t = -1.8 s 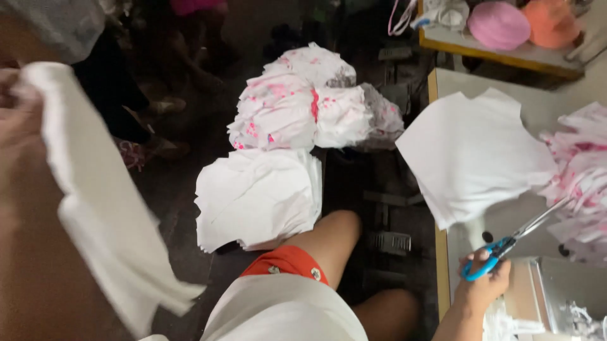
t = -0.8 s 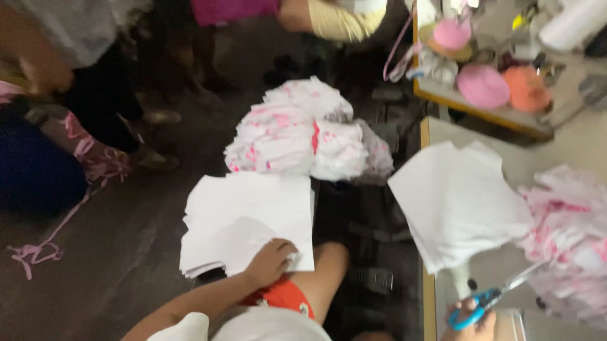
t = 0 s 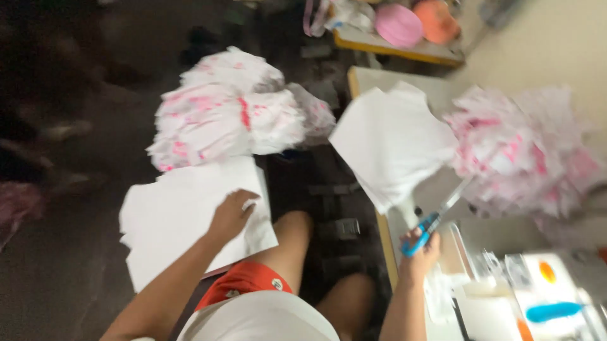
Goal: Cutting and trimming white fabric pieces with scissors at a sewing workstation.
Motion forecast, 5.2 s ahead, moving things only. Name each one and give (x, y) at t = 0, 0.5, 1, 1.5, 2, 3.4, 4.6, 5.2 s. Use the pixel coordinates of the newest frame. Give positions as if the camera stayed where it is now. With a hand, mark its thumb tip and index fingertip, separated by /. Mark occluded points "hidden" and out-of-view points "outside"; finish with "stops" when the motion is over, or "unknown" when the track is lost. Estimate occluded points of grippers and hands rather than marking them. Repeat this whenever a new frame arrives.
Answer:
blue-handled scissors: (437, 218) (442, 231) (433, 228) (380, 246) (379, 231) (441, 199) (403, 239) (414, 210)
left hand: (253, 205)/(258, 199) (405, 208)/(413, 187) (380, 187)/(383, 186) (387, 194)/(385, 193) (390, 194)/(386, 194) (392, 191)/(392, 193) (401, 194)/(391, 193) (399, 184)/(394, 182)
right hand: (417, 227)/(418, 234) (420, 238)/(421, 243) (414, 237)/(414, 241) (378, 265)/(354, 268) (381, 245)/(353, 245) (453, 203)/(413, 202) (419, 260)/(380, 257) (425, 225)/(388, 223)

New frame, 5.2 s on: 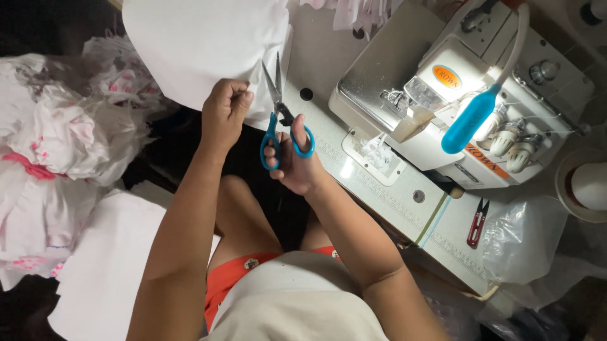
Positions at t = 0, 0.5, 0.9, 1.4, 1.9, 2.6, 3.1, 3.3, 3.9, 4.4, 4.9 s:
blue-handled scissors: (282, 110) (285, 118) (288, 55) (317, 101) (299, 172) (268, 138) (266, 118) (268, 116) (266, 127) (273, 101) (279, 66)
left hand: (248, 90)/(245, 91) (252, 99)/(247, 98) (249, 99)/(246, 100) (249, 118)/(248, 113) (249, 113)/(244, 119) (247, 114)/(244, 113) (258, 103)/(253, 114) (264, 101)/(253, 108) (263, 105)/(254, 110) (262, 104)/(250, 110) (253, 103)/(244, 110)
right hand: (303, 117)/(272, 145) (307, 124)/(275, 151) (309, 54)/(276, 84) (327, 113)/(301, 134) (309, 190)/(294, 204) (278, 153)/(254, 170) (282, 130)/(253, 151) (284, 132)/(252, 154) (281, 140)/(249, 160) (286, 110)/(252, 132) (293, 66)/(266, 96)

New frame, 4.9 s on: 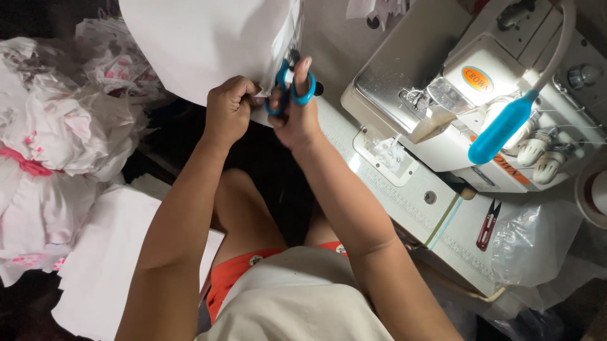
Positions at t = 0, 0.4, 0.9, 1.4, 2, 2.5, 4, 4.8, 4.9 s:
blue-handled scissors: (294, 57) (307, 17) (309, 146) (294, 173) (281, 133) (297, 34) (283, 166) (286, 140) (287, 128)
white fabric pieces: (209, 43) (209, 41) (207, 43) (214, 44) (213, 42) (210, 39) (214, 53) stops
left hand: (263, 95)/(254, 103) (262, 93)/(254, 97) (260, 107)/(260, 106) (259, 99)/(255, 109) (269, 101)/(270, 102) (261, 101)/(262, 104) (263, 104)/(262, 107) (274, 106)/(273, 110) (274, 106)/(272, 112)
right hand: (310, 58)/(278, 89) (312, 8)/(300, 42) (318, 160)/(304, 179) (310, 186)/(286, 204) (299, 146)/(262, 164) (314, 32)/(291, 73) (296, 187)/(276, 209) (304, 152)/(268, 170) (302, 138)/(273, 159)

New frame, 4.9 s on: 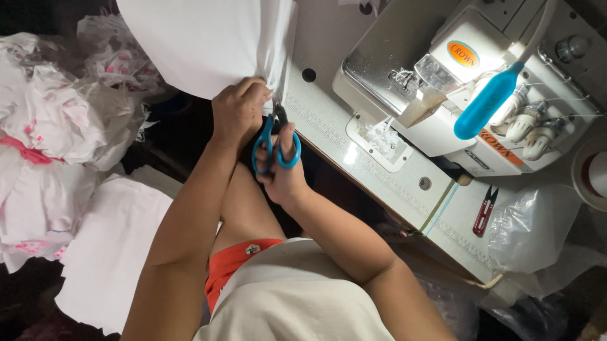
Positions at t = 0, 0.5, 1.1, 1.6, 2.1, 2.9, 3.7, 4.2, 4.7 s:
blue-handled scissors: (278, 112) (285, 22) (317, 70) (304, 165) (295, 168) (295, 166) (280, 116) (289, 13) (318, 89)
left hand: (266, 91)/(264, 97) (251, 86)/(249, 92) (256, 98)/(257, 97) (253, 99)/(248, 100) (249, 92)/(250, 102) (245, 94)/(250, 93) (266, 91)/(264, 101) (257, 88)/(257, 91) (255, 105)/(259, 102)
right hand: (293, 121)/(265, 144) (304, 16)/(281, 52) (312, 89)/(303, 110) (307, 184)/(305, 197) (299, 189)/(301, 202) (298, 188)/(298, 201) (295, 130)/(267, 151) (299, 10)/(285, 51) (309, 111)/(307, 128)

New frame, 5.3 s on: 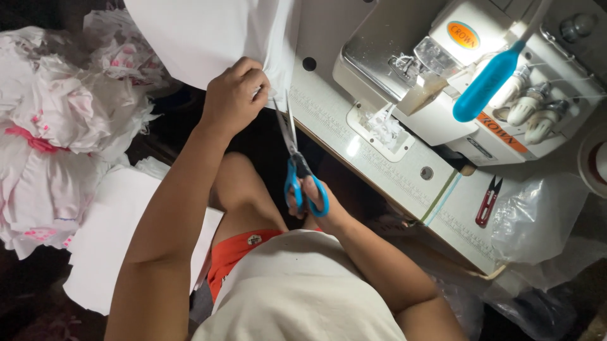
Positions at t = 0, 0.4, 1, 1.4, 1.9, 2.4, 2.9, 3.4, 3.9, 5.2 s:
blue-handled scissors: (295, 156) (282, 118) (291, 2) (314, 35) (308, 156) (303, 161) (287, 125) (294, 44) (299, 91) (303, 135)
left hand: (256, 86)/(259, 89) (270, 91)/(266, 89) (264, 82)/(258, 88) (255, 84)/(261, 85) (256, 87)/(256, 93) (251, 88)/(255, 91) (275, 88)/(273, 86) (264, 69)/(254, 78) (258, 72)/(250, 81) (260, 78)/(262, 84)
right hand: (305, 178)/(293, 196) (294, 132)/(263, 152) (296, 3)/(288, 47) (306, 44)/(300, 76) (312, 181)/(311, 192) (309, 184)/(307, 198) (306, 144)/(273, 161) (312, 42)/(285, 76) (322, 104)/(294, 132) (326, 147)/(304, 174)

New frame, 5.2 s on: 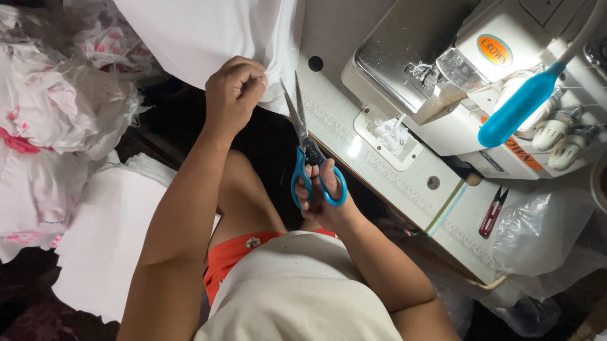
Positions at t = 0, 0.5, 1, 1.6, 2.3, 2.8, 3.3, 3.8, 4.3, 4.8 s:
blue-handled scissors: (306, 142) (298, 84) (297, 62) (302, 68) (292, 47) outside (326, 78) (315, 16) (327, 28) (330, 43)
white fabric pieces: (207, 34) (203, 31) (201, 31) (202, 31) (204, 34) (201, 26) outside outside (143, 243) (140, 254)
left hand: (261, 78)/(263, 84) (255, 71)/(255, 77) (261, 90)/(264, 76) (270, 79)/(265, 82) (255, 82)/(255, 88) (263, 77)/(259, 80) outside/(1, 4) outside (193, 178)/(178, 173) (189, 180)/(195, 173)
right hand: (331, 157)/(306, 183) (323, 93)/(288, 126) (325, 72)/(281, 103) (329, 78)/(290, 112) (319, 55)/(280, 89) outside/(294, 24) (316, 102)/(330, 101) (306, 50)/(319, 55) (315, 65)/(326, 68) (319, 71)/(327, 77)

